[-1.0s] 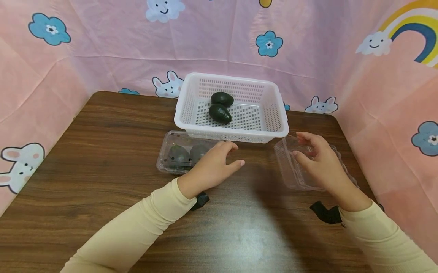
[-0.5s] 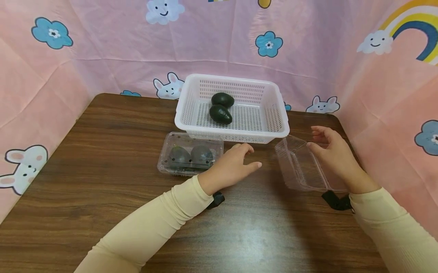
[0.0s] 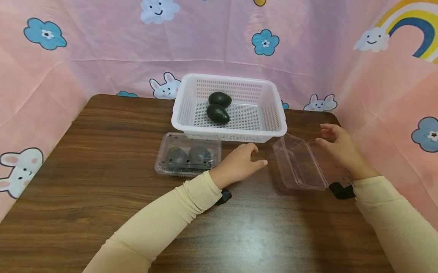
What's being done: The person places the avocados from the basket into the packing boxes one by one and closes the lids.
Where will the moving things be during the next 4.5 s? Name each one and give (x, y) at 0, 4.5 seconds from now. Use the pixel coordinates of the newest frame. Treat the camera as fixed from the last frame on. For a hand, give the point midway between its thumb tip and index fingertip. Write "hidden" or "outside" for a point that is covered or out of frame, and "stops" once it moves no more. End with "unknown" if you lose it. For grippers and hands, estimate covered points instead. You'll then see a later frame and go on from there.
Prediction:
left hand: (255, 156) (261, 171)

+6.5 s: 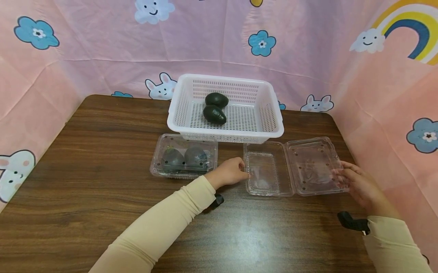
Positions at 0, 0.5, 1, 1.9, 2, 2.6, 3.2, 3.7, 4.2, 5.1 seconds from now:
left hand: (241, 172) (238, 171) (236, 171) (229, 160) (228, 158) (213, 144) (203, 129) (199, 119) (197, 107) (197, 99)

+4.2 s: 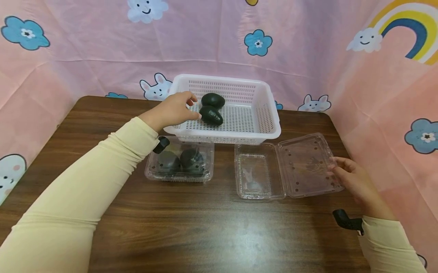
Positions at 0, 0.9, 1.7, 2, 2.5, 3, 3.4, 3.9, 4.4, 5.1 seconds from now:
left hand: (192, 109) (192, 100) (196, 99) (198, 99) (199, 99) (201, 100) (203, 103) (204, 109) (205, 112) (205, 115)

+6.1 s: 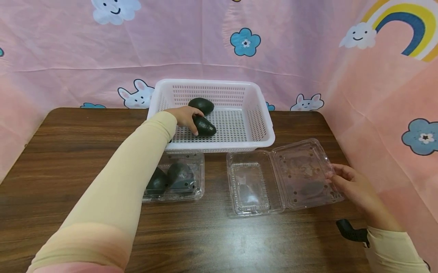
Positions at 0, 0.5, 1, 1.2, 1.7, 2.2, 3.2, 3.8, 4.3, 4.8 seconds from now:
dark green avocado: (203, 127) (204, 126) (203, 119) (204, 117) (203, 108) (202, 100) (202, 99) (209, 108) (215, 118) (221, 126)
left hand: (195, 125) (195, 125) (194, 118) (193, 116) (193, 108) (192, 100) (192, 99) (199, 109) (205, 119) (211, 126)

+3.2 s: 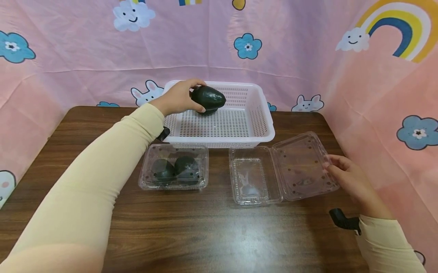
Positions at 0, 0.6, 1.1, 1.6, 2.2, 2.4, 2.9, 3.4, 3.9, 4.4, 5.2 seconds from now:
dark green avocado: (208, 98) (214, 106) (220, 114) (225, 122) (232, 130) (233, 135) (238, 141) (244, 148) (249, 154) (249, 158) (249, 161)
left hand: (199, 99) (206, 107) (211, 116) (216, 122) (222, 131) (224, 135) (229, 141) (234, 148) (239, 155) (239, 157) (240, 161)

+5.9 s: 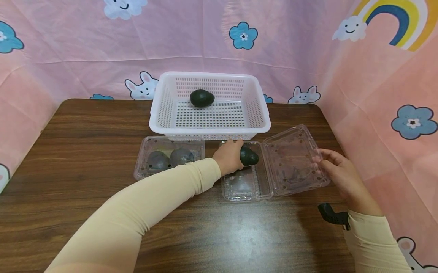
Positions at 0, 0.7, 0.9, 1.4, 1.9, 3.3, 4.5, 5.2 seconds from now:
left hand: (236, 156) (235, 157) (235, 157) (235, 157) (236, 155) (222, 131) (200, 98) (193, 84)

